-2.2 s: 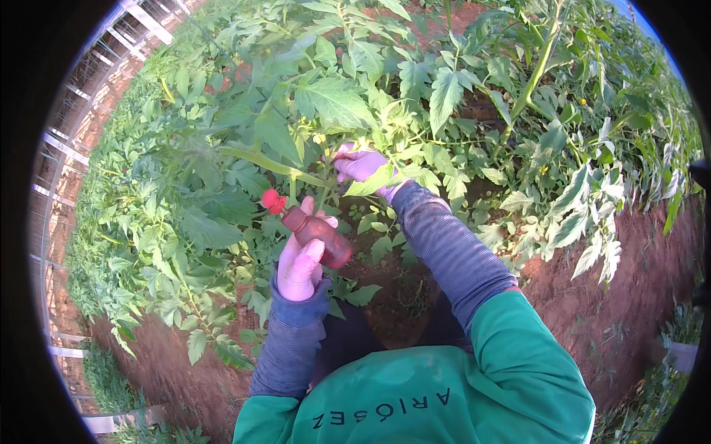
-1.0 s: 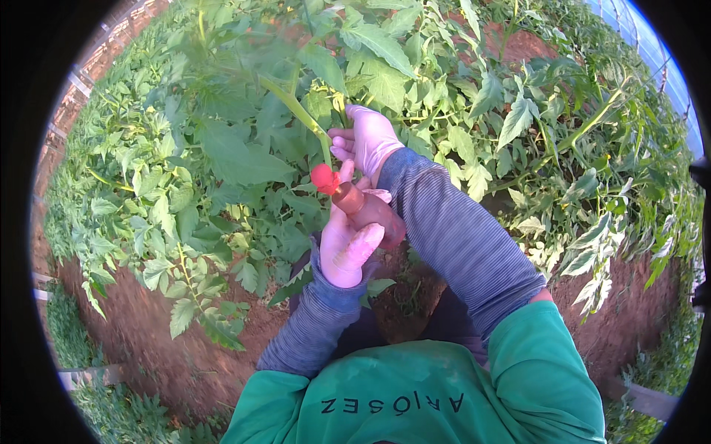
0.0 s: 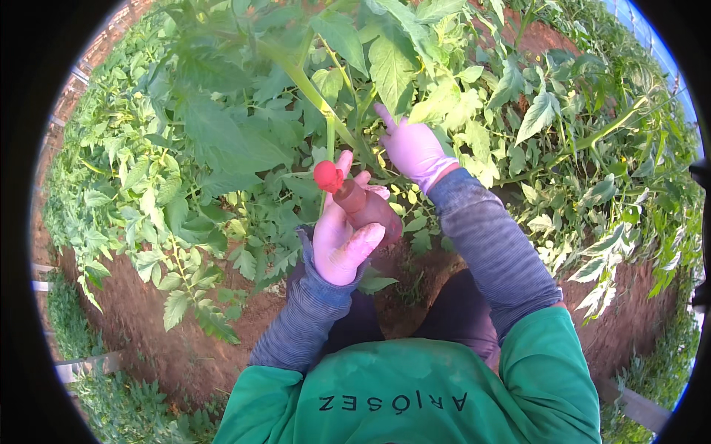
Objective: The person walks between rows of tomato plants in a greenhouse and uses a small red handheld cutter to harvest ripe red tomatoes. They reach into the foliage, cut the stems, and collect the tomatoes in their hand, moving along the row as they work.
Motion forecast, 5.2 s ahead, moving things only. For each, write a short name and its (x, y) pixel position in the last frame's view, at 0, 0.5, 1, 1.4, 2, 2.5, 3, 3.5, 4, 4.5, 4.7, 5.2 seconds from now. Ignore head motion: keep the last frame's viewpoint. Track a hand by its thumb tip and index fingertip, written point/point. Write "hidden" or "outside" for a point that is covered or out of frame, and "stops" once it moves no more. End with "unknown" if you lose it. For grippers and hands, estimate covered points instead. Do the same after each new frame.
small red spray bottle: (361, 205) (357, 229) (373, 222) (406, 200) (366, 19) (416, 64) (402, 94) (392, 96) (389, 96) (409, 102) (416, 104) (523, 141)
left hand: (380, 231)/(360, 168) (373, 254)/(358, 187) (386, 250)/(377, 191) (419, 221)/(390, 166) (370, 9)/(366, 12) (422, 51)/(419, 58) (397, 86)/(404, 82) (386, 88)/(396, 81) (382, 87)/(398, 83) (408, 95)/(425, 96) (400, 84)/(424, 87) (388, 94)/(389, 92)
right hand: (383, 136)/(380, 110) (369, 90)/(365, 89) (408, 100)/(397, 98) (461, 218)/(457, 201) (479, 133)/(479, 121) (510, 134)/(525, 103) (470, 145)/(469, 136) (461, 146)/(460, 140) (447, 148)/(443, 141) (421, 172)/(460, 109) (408, 155)/(444, 111) (532, 158)/(543, 132)

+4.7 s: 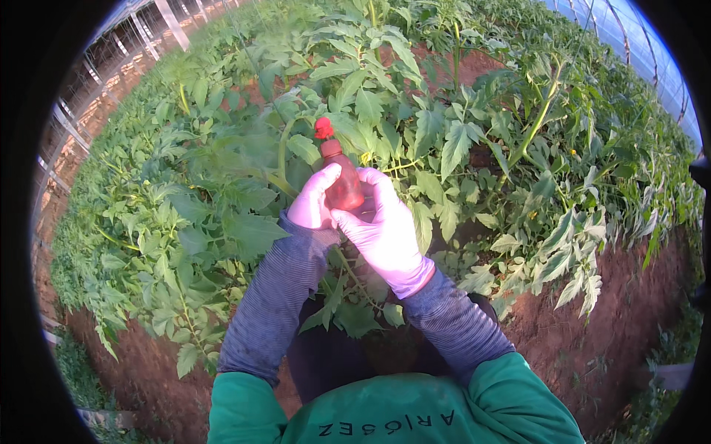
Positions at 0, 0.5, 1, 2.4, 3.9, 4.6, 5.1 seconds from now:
small red spray bottle: (340, 174) (432, 176) (412, 178) (464, 214) (464, 294) (445, 193) (441, 194)
left hand: (323, 162)/(347, 158) (328, 169)/(333, 166) (332, 176)/(334, 168) (329, 179)/(331, 170) (287, 245)/(302, 242) (366, 224)/(358, 215) (341, 227)/(333, 216)
right hand: (341, 213)/(361, 173) (443, 186)/(450, 161) (416, 190)/(426, 164) (482, 195)/(469, 182) (469, 268)/(462, 267) (465, 189)/(453, 183) (458, 187)/(447, 183)

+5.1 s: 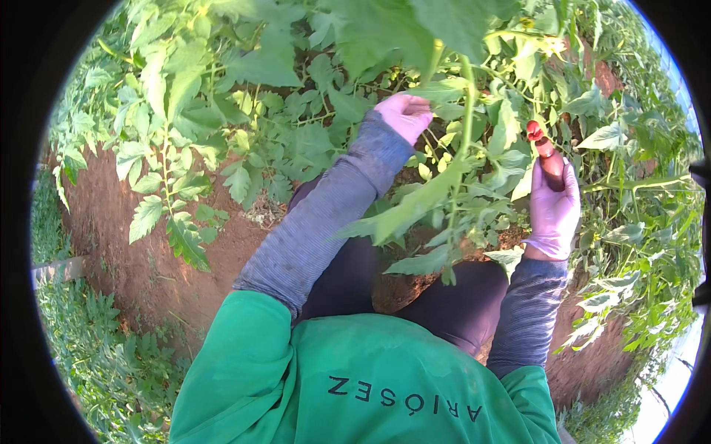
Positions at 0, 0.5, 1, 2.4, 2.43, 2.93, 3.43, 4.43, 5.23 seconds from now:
small red spray bottle: (549, 159) (488, 212) (495, 215) (509, 236) (512, 241) (531, 378) (463, 396) (476, 383) (552, 300)
left hand: (426, 117)/(418, 99) (361, 111)/(360, 92) (378, 111)/(381, 90) (434, 329)/(430, 316) (445, 343)/(441, 331) (640, 185)/(638, 179) (622, 165)/(633, 153) (617, 175)/(616, 172) (475, 282)/(482, 259)
right hand: (570, 166)/(560, 153) (505, 216)/(499, 202) (510, 220)/(502, 206) (528, 223)/(515, 223) (531, 227)/(518, 226) (546, 366)/(543, 364) (470, 394)/(472, 391) (483, 382)/(485, 378) (565, 275)/(561, 276)

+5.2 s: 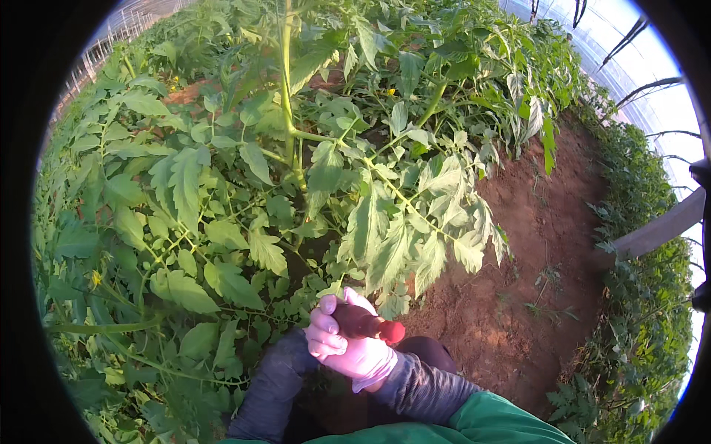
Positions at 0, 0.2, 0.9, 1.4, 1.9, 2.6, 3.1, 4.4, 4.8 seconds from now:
small red spray bottle: (362, 324) (322, 343) (362, 418) (608, 431) (677, 338) (682, 223) (661, 175) (549, 77) (550, 76)
left hand: (337, 357)/(328, 333) (320, 373)/(314, 356) (332, 437)/(325, 431) (209, 437)/(209, 429) (303, 403)/(302, 396) (554, 169)/(544, 173) (533, 165)/(522, 167) (551, 108)/(541, 103) (552, 107)/(541, 102)
right hand: (350, 288)/(333, 306) (319, 321)/(305, 331) (353, 394)/(342, 404) (606, 409)/(606, 420) (672, 319)/(674, 323) (674, 215)/(675, 210) (658, 172)/(657, 167) (552, 79)/(549, 75) (553, 79)/(550, 74)

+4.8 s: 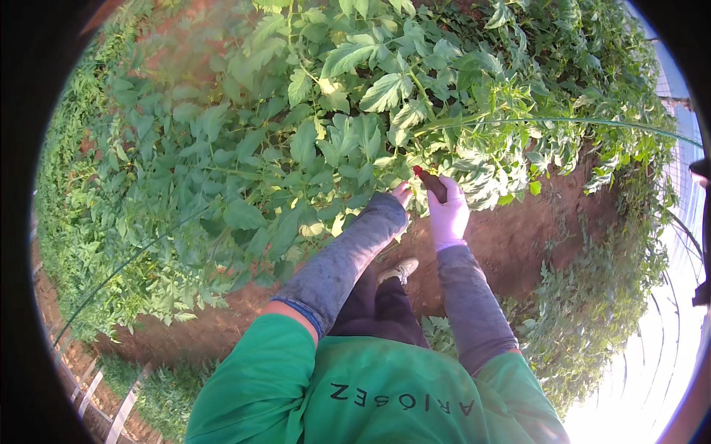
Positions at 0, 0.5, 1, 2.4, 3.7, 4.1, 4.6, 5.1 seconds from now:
small red spray bottle: (431, 183) (432, 181) hidden (569, 312) (622, 230) (626, 207) (535, 96) (520, 92)
left hand: (405, 217)/(407, 192) (406, 218)/(408, 191) (412, 214)/(412, 188) (433, 231)/(437, 220) (506, 155)/(498, 137) (514, 150)/(502, 129) (515, 148)/(503, 128) (519, 146)/(507, 126)

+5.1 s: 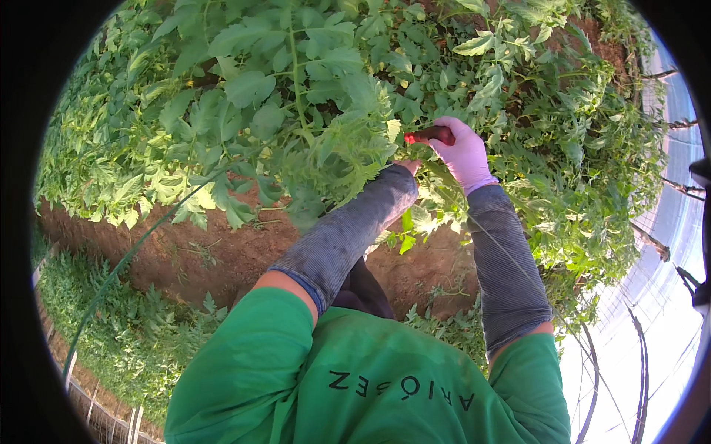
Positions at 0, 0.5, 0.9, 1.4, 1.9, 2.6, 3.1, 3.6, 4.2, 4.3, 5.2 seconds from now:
small red spray bottle: (433, 134) (506, 262) (495, 324) (469, 378) (493, 375) (483, 345) (497, 345) (515, 343) (539, 327) (538, 326) (552, 324)
left hand: (414, 189)/(416, 162) (405, 187)/(407, 158) (375, 180)/(372, 156) (344, 223)/(339, 217) (432, 249)/(433, 244) (267, 226)/(267, 219) (400, 227)/(400, 215) (530, 242)/(523, 237) (533, 175)/(525, 169) (527, 170)/(520, 167) (515, 195)/(511, 193)
right hand: (432, 142)/(439, 123) (523, 268)/(508, 255) (504, 325)/(493, 319) (473, 377)/(468, 373) (497, 374)/(490, 369) (487, 349)/(482, 344) (497, 349)/(497, 344) (516, 345)/(516, 341) (539, 329)/(538, 325) (539, 328)/(539, 322) (554, 327)/(552, 322)

